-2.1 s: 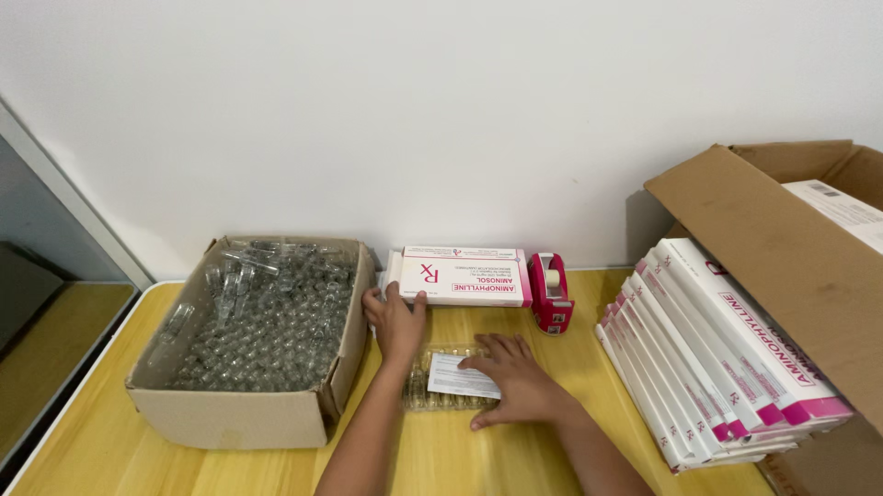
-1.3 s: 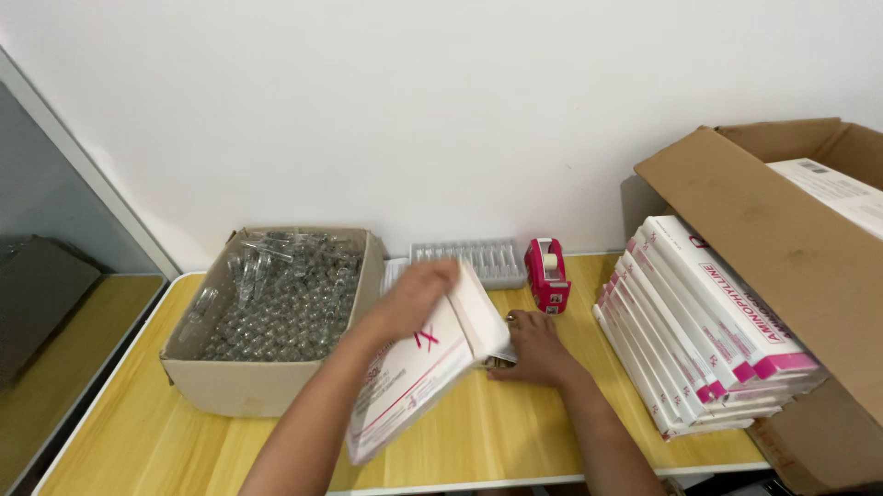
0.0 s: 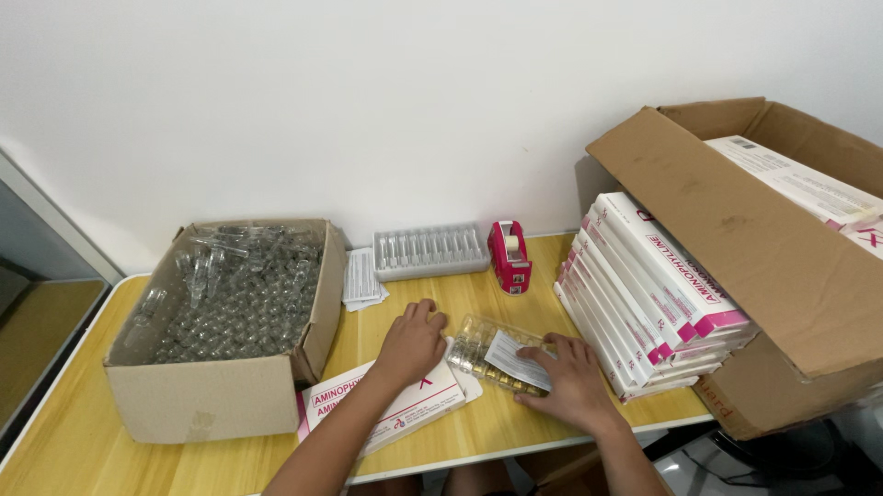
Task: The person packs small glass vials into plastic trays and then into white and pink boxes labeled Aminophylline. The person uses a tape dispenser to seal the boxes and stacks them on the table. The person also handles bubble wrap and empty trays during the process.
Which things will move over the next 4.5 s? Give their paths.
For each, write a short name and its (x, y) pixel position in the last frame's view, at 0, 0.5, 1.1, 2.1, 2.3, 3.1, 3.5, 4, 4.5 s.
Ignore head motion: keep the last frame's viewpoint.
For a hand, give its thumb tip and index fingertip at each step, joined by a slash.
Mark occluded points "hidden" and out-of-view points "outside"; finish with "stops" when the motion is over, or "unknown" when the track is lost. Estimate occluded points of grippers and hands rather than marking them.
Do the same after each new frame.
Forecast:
white and pink Aminophylline box: (386, 405) (375, 396) (376, 402) (368, 418) (370, 420) (380, 413) (387, 406) (399, 378) (455, 300)
clear tray of vials with leaflet: (502, 358) (503, 358) (508, 369) (506, 384) (498, 388) (504, 384) hidden hidden hidden
left hand: (442, 339)/(442, 329) (460, 414)/(462, 393) (461, 424)/(463, 423) (452, 452)/(455, 453) (453, 451)/(458, 452) (467, 450)/(468, 453) (477, 437)/(481, 434) (471, 394)/(458, 303) (487, 324)/(406, 249)
right hand: (517, 402)/(521, 352) (517, 402)/(517, 351) (535, 415)/(519, 363) (536, 425)/(504, 376) (524, 428)/(492, 382) (546, 353)/(555, 333) (509, 356)/(504, 340) (479, 346)/(478, 337) (462, 270)/(450, 257)

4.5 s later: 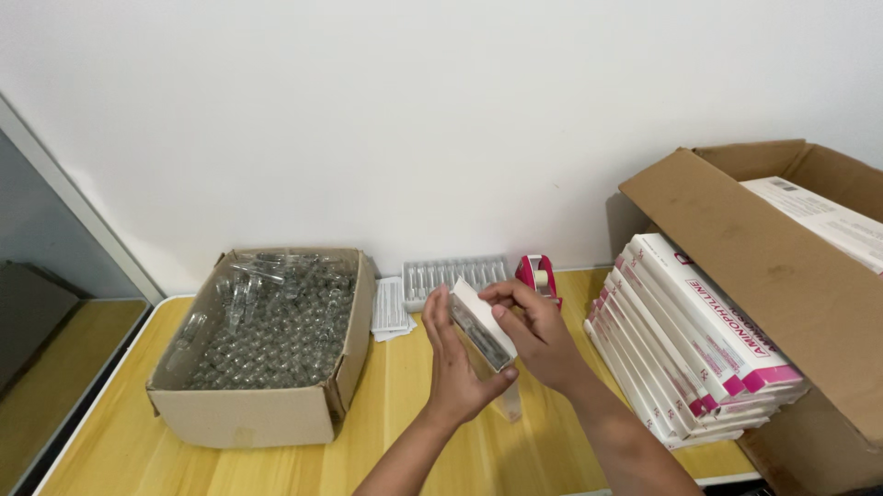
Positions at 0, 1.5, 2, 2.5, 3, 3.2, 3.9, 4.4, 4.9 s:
white and pink Aminophylline box: (487, 342) (507, 343) (508, 343) (510, 342) (514, 343) (503, 347) (463, 343) stops
left hand: (519, 367)/(440, 287) (545, 346)/(483, 298) (551, 347)/(485, 296) (554, 345)/(491, 293) (544, 356)/(494, 294) (497, 324)/(493, 297) (456, 317)/(454, 299) (458, 316)/(455, 297) (462, 316)/(439, 293)
right hand: (495, 311)/(483, 297) (525, 328)/(501, 321) (543, 326)/(507, 316) (533, 330)/(525, 311) (537, 349)/(527, 319) (537, 332)/(524, 311) (552, 293)/(552, 297) (541, 291)/(539, 293) (545, 286)/(543, 292)

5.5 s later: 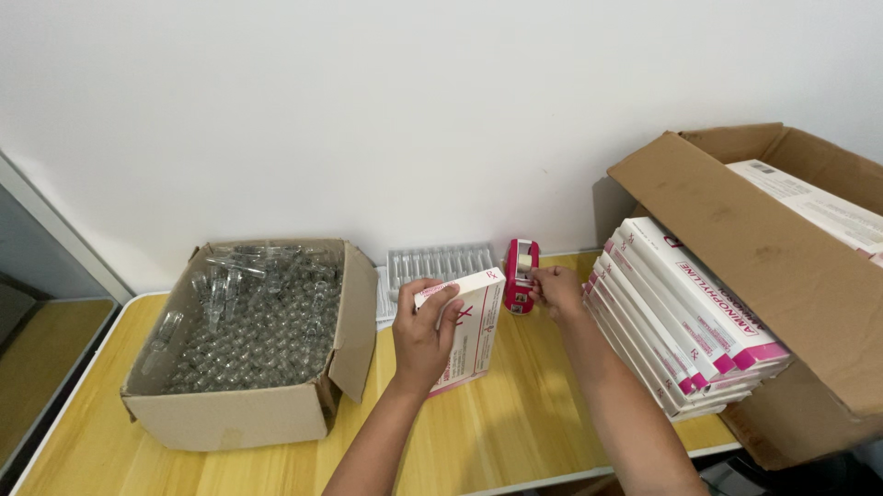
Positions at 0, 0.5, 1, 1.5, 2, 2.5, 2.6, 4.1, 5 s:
right hand: (533, 271)/(537, 277) (531, 278)/(549, 268) (530, 280)/(529, 284) (529, 276)/(524, 278) (529, 280)/(526, 282) (528, 287)/(525, 292) (528, 290)/(524, 295) (483, 294)/(479, 294) (474, 291)/(514, 235)

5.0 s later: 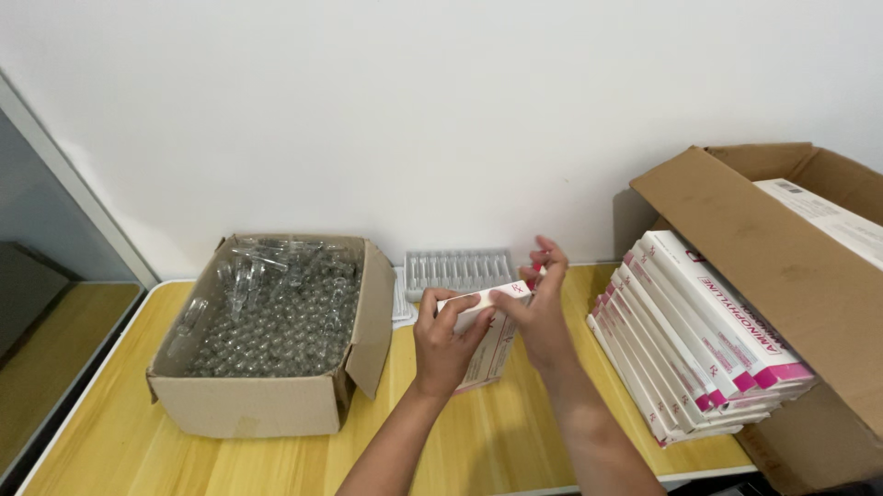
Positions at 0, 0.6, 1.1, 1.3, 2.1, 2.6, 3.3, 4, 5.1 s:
white and pink Aminophylline box: (483, 336) (492, 313) (580, 359) (593, 394) (623, 398) (623, 398) hidden hidden hidden
white and pink Aminophylline box: (726, 306) (726, 306) (726, 306) (726, 306) (738, 303) (716, 337) (584, 393) (603, 391) hidden
white and pink Aminophylline box: hidden hidden hidden hidden hidden hidden (704, 312) (711, 313) (591, 385)
left hand: (491, 307)/(475, 294) (485, 316)/(462, 301) (559, 346)/(557, 335) (572, 381)/(559, 371) (777, 404)/(809, 350) (722, 433)/(735, 398) (559, 378)/(535, 349) (598, 366)/(553, 324) (561, 374)/(562, 369)
right hand: (497, 293)/(540, 240) (518, 327)/(526, 297) (751, 409)/(755, 378) (754, 408)/(757, 380) outside (744, 423)/(756, 394) (580, 474)/(592, 429) (716, 410)/(728, 377) (585, 464)/(601, 431)

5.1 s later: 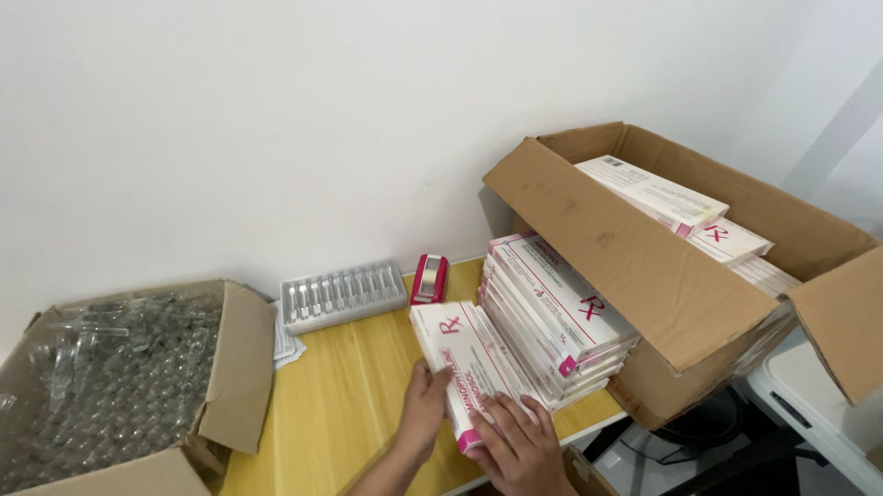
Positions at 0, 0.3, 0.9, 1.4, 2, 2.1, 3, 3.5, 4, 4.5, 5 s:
white and pink Aminophylline box: (563, 296) (563, 296) (553, 290) (562, 295) (458, 362) (467, 363) (481, 345) stops
white and pink Aminophylline box: (651, 192) (651, 192) (651, 192) (651, 192) (651, 192) (651, 192) (651, 192) (651, 192) (629, 166) (489, 151) (309, 244)
left hand: (444, 369)/(447, 364) (465, 379)/(438, 358) (474, 361)/(451, 333) (516, 350)/(513, 332) (437, 359)/(417, 341) (447, 362)/(426, 343) (534, 276)/(515, 230) (713, 273)/(703, 232) (711, 265)/(701, 230) (454, 227)/(412, 198) (364, 288)/(319, 203)
right hand: (468, 451)/(477, 416) (481, 447)/(481, 414) (555, 350)/(572, 331) (561, 354)/(563, 339) (480, 414)/(484, 390) (502, 380)/(513, 352) (608, 327)/(607, 301) (722, 228)/(710, 187) (682, 188)/(684, 164) (580, 225)/(591, 203) (366, 365)/(369, 335)

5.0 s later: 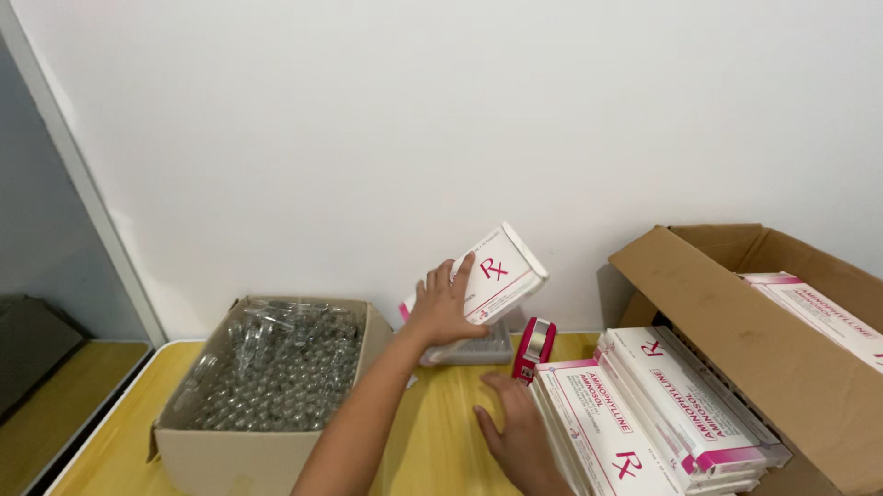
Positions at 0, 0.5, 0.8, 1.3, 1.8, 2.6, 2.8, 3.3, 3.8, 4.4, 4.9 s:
white and pink Aminophylline box: (476, 287) (423, 309) (424, 311) (426, 325) stops
empty clear plastic tray: (469, 347) (469, 347) (469, 347) (439, 353) (442, 346) (457, 330) (483, 303) (477, 381) (453, 420) (418, 409) (418, 409)
left hand: (487, 337)/(466, 255) (422, 355)/(440, 290) (422, 356)/(441, 297) (443, 376)/(443, 350) (451, 395)/(450, 356) (466, 383)/(442, 355) (446, 364)/(422, 347) (406, 354)/(446, 361) (387, 437)/(384, 413) (280, 363)/(272, 355) (230, 357)/(221, 363)
right hand: (480, 410)/(488, 382) (452, 359)/(450, 353) (451, 365)/(452, 362) (455, 357)/(453, 354) (455, 352)/(454, 351) (491, 328)/(483, 332) (510, 330)/(504, 330) (495, 335)/(489, 334) (522, 321)/(515, 317) (416, 364)/(416, 356) (274, 355)/(261, 341)

